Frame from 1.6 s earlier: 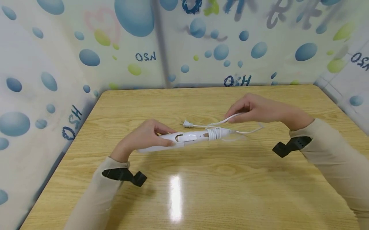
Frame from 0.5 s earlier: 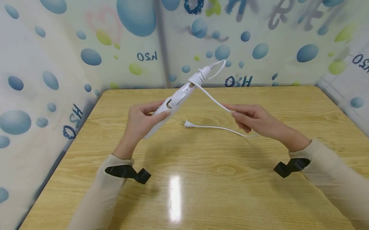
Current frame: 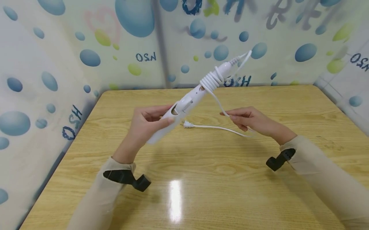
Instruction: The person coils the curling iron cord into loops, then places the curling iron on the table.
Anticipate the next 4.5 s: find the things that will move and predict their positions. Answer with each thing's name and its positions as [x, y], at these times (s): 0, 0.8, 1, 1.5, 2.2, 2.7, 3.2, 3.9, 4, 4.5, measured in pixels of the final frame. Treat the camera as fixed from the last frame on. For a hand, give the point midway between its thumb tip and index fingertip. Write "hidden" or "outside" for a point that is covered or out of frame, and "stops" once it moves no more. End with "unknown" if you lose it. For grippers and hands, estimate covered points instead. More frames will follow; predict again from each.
white curling iron with cord: [189, 102] [200, 133] [200, 143] [193, 152] [190, 130] [190, 116] [181, 102] [192, 106] [196, 110] [203, 134]
left hand: [171, 112] [178, 136] [179, 144] [180, 150] [176, 133] [175, 122] [167, 109] [173, 114] [176, 118] [182, 137]
right hand: [222, 115] [219, 112] [218, 114] [218, 116] [230, 120] [221, 122] [225, 115] [225, 122] [223, 122] [221, 114]

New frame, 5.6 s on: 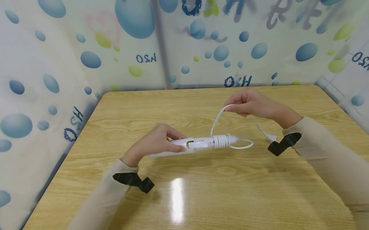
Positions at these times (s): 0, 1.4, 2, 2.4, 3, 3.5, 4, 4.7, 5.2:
white curling iron with cord: [197, 145] [189, 101] [193, 107] [204, 129] [206, 154] [201, 149] [195, 128] [187, 105] [196, 112]
left hand: [183, 145] [172, 110] [175, 118] [183, 135] [186, 153] [187, 149] [183, 131] [172, 114] [177, 120]
right hand: [224, 110] [230, 115] [232, 121] [228, 115] [224, 113] [222, 113] [220, 124] [227, 125] [227, 126]

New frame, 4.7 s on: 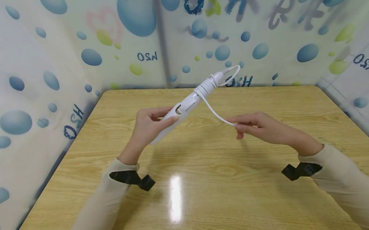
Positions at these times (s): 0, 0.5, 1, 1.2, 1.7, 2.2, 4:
white curling iron with cord: [188, 105] [197, 111] [204, 131] [205, 140] [210, 160] [205, 147] hidden
left hand: [173, 113] [178, 119] [183, 135] [185, 141] [191, 156] [192, 148] unknown
right hand: [228, 125] [228, 126] [225, 125] [219, 125] [221, 131] [218, 129] unknown

